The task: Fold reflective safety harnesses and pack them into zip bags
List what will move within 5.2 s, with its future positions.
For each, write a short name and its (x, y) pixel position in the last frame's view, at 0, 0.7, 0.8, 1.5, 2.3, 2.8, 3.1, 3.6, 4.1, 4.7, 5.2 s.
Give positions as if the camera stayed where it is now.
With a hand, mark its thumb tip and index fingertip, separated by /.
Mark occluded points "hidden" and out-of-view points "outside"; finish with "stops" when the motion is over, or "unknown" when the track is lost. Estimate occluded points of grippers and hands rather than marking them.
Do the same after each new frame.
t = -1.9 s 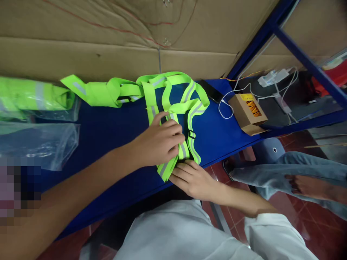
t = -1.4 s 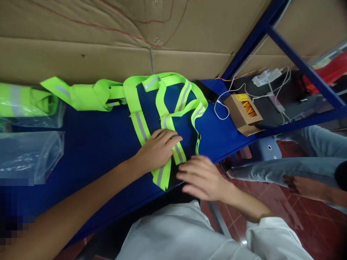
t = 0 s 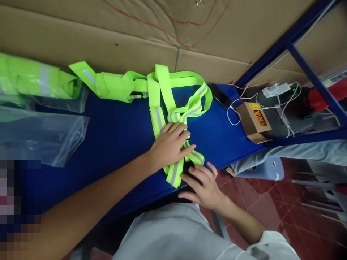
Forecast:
neon green reflective safety harness: (176, 117) (174, 119) (173, 119) (168, 120) (166, 122) (164, 122) (166, 129) (166, 130) (161, 123) (163, 139) (158, 147)
left hand: (194, 145)/(190, 136) (186, 142)/(192, 135) (186, 142)/(191, 135) (180, 137)/(185, 128) (181, 150)/(191, 142) (178, 144)/(187, 134) (184, 153)/(189, 140) (184, 150)/(188, 136) (180, 144)/(187, 137) (178, 141)/(183, 133) (173, 131)/(180, 123)
right hand: (180, 193)/(182, 172) (181, 189)/(177, 180) (183, 189)/(178, 183) (181, 189)/(178, 183) (169, 181)/(165, 172) (166, 202)/(158, 170) (175, 189)/(167, 186) (170, 204)/(169, 184) (166, 173)/(157, 165) (163, 199)/(155, 189) (162, 209)/(157, 191)

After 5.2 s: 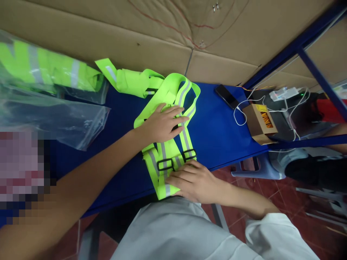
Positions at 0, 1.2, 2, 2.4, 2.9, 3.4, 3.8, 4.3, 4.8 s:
neon green reflective safety harness: (168, 141) (181, 136) (181, 135) (183, 134) (182, 135) (180, 136) (178, 135) (179, 136) (177, 134)
left hand: (183, 127)/(188, 120) (163, 135)/(164, 128) (177, 156)/(171, 151) (179, 158)/(170, 154) (173, 149)/(167, 142) (169, 140)/(168, 126) (170, 141)/(183, 145) (186, 130)/(200, 130) (173, 146)/(196, 148)
right hand: (171, 197)/(166, 181) (181, 190)/(175, 174) (181, 181)/(174, 180) (181, 181)/(173, 180) (177, 193)/(172, 179) (177, 190)/(172, 177) (177, 192)/(171, 177) (177, 189)/(170, 178) (179, 186)/(172, 177)

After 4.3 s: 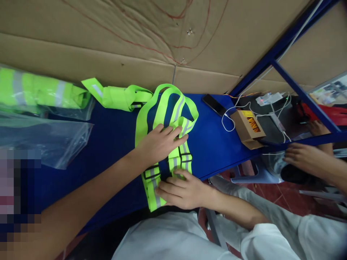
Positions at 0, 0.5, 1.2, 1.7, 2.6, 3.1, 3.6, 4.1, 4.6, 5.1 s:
neon green reflective safety harness: (165, 147) (163, 144) (161, 145) (161, 144) (160, 145) (159, 146) (159, 147) (158, 146) stops
left hand: (171, 140)/(187, 139) (159, 157)/(183, 157) (166, 168)/(178, 166) (176, 166)/(187, 168) (183, 158)/(183, 158) (168, 173)/(183, 170) (176, 168)/(180, 171) (176, 165)/(183, 165) (183, 160)/(180, 158) (180, 165)/(174, 165)
right hand: (163, 203)/(156, 191) (166, 200)/(158, 190) (166, 196)/(158, 191) (163, 200)/(155, 194) (163, 204)/(153, 198) (163, 204)/(153, 197) (162, 205)/(153, 198) (163, 200)/(154, 193) (162, 204)/(155, 196) (154, 206)/(164, 190)

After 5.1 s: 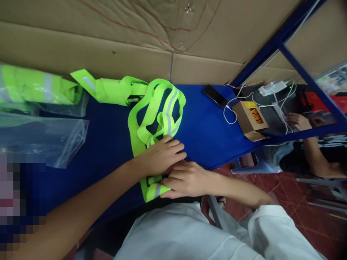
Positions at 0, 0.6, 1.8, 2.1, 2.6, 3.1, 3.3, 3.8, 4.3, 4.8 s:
neon green reflective safety harness: (157, 141) (152, 136) (156, 138) (154, 138) (162, 144) (165, 145) (163, 146) (167, 145) (169, 146) (169, 149)
left hand: (182, 159)/(176, 160) (165, 147)/(170, 145) (172, 144)/(175, 141) (170, 137)/(175, 139) (133, 189)/(137, 169) (141, 188)/(127, 171) (138, 184)/(130, 171) (152, 183)/(142, 166) (162, 188)/(165, 179) (164, 192)/(163, 186)
right hand: (159, 200)/(168, 185) (148, 182)/(162, 172) (153, 183)/(168, 172) (152, 177)/(162, 171) (156, 179)/(164, 170) (162, 174)/(171, 167) (162, 172)/(171, 164) (159, 174)/(168, 166) (159, 192)/(162, 174) (149, 204)/(152, 177)

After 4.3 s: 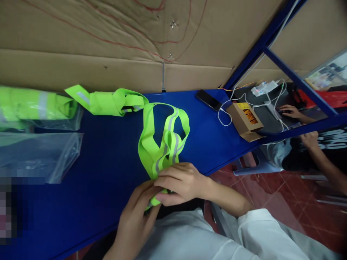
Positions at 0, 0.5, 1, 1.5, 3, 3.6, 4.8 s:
neon green reflective safety harness: (164, 153) (164, 156) (163, 157) (162, 158) (162, 163) (167, 169) (161, 173)
left hand: (158, 197)/(161, 188) (161, 202)/(159, 195) (158, 196)/(170, 186) (154, 202)/(164, 186) (154, 195)/(144, 180) (171, 199)/(161, 188) (164, 210)/(170, 203)
right hand: (154, 202)/(157, 183) (144, 215)/(147, 186) (176, 191)/(175, 168) (176, 195)/(168, 175) (167, 203)/(165, 161) (181, 209)/(169, 173) (175, 235)/(169, 178)

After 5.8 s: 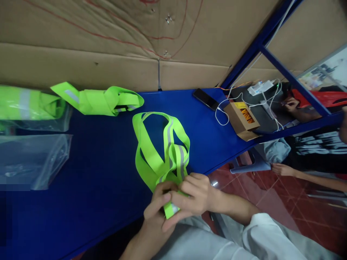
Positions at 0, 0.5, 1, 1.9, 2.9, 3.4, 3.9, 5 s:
neon green reflective safety harness: (169, 168) (172, 165) (174, 164) (162, 170) (155, 155) (163, 159) (156, 150) (163, 165)
left hand: (176, 200)/(170, 193) (162, 183)/(182, 172) (173, 148)/(181, 141) (166, 155)/(172, 151) (164, 137)/(163, 134) (173, 140)/(172, 142) (170, 135)/(169, 134) (171, 145)/(173, 147)
right hand: (158, 234)/(171, 195) (176, 206)/(180, 200) (186, 213)/(182, 202) (180, 219)/(184, 199) (167, 195)/(160, 178) (176, 196)/(171, 179) (153, 174)/(152, 162) (162, 213)/(158, 184)

